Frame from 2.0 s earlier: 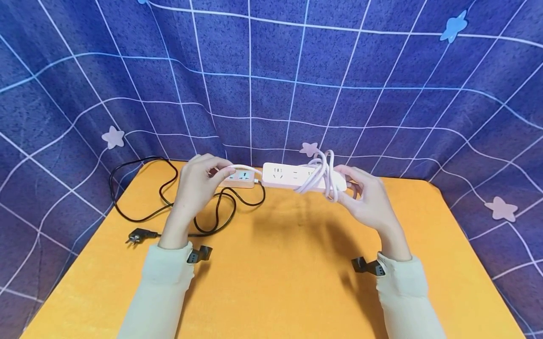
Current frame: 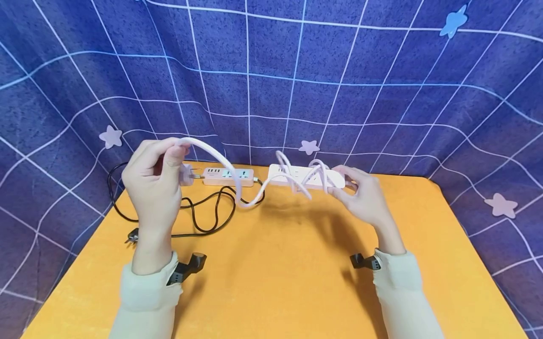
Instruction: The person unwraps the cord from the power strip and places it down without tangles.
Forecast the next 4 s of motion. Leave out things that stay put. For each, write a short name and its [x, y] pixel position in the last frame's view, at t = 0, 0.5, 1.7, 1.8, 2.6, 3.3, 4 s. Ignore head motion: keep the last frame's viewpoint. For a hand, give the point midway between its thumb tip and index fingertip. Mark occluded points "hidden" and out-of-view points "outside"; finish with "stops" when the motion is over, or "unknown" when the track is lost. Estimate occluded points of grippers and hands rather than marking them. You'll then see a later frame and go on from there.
white power strip with white cord: [305, 177] [312, 165] [318, 163] stops
left hand: [180, 144] [204, 156] [225, 195] [225, 196] [225, 249] [243, 190] [262, 177]
right hand: [324, 181] [330, 173] [337, 170] stops

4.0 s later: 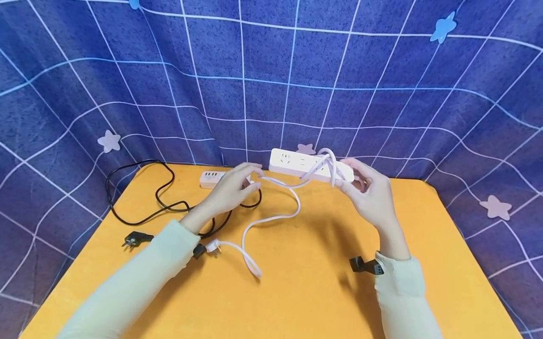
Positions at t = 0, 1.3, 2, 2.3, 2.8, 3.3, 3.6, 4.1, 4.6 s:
white power strip with white cord: [311, 166] [310, 169] [308, 174] [307, 174] [305, 176] [304, 179] [304, 178] [304, 177] [306, 174]
left hand: [258, 180] [253, 195] [251, 186] [250, 180] [247, 168] [245, 159] [243, 154] [240, 148] [235, 148]

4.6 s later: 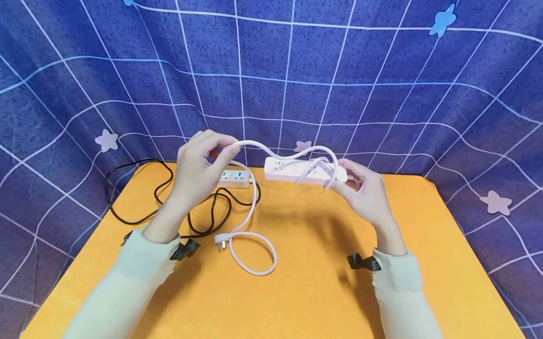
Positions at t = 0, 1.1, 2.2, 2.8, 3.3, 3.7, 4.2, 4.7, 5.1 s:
left hand: [232, 146] [223, 185] [242, 240] [244, 237] [254, 224] [277, 201] [285, 202] [277, 193] [264, 179]

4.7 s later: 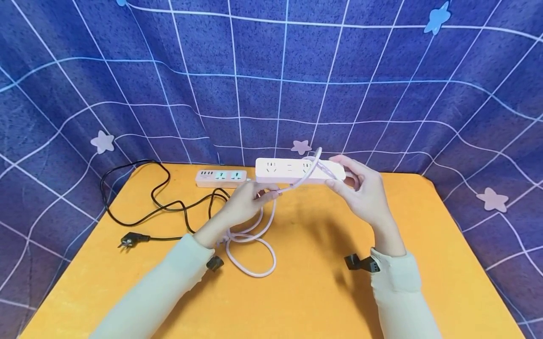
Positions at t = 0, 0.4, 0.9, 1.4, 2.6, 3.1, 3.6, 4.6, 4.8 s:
left hand: [274, 193] [261, 179] [261, 167] [257, 157] [251, 148] [253, 169] [253, 198] [256, 232] [254, 230]

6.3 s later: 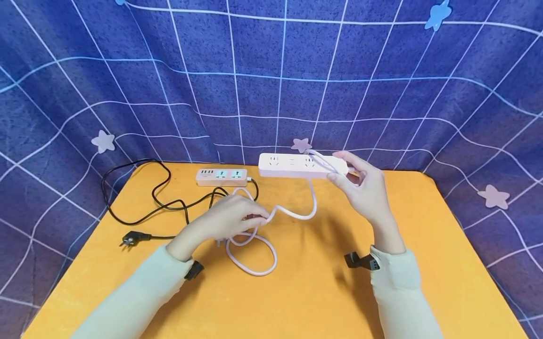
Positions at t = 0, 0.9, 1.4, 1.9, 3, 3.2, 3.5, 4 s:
white power strip with white cord: [302, 166] [299, 175] [297, 185] [300, 184] [321, 162] [324, 160] [331, 158] [353, 151]
left hand: [262, 222] [248, 183] [254, 158] [250, 137] [249, 140] [252, 144] [264, 154] [302, 133]
right hand: [326, 165] [323, 171] [320, 177] [322, 176] [340, 161] [343, 161] [349, 160] [373, 152]

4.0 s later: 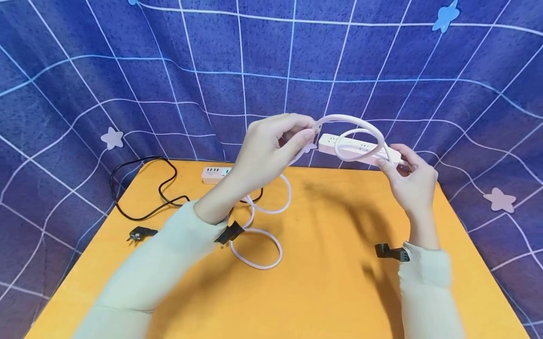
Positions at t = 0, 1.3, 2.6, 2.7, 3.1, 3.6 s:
white power strip with white cord: [359, 151] [360, 178] [363, 186] stops
left hand: [309, 131] [342, 216] [345, 243] [345, 241] [348, 245] [368, 243]
right hand: [378, 153] [374, 174] [377, 190] [377, 190] [381, 191] [383, 191]

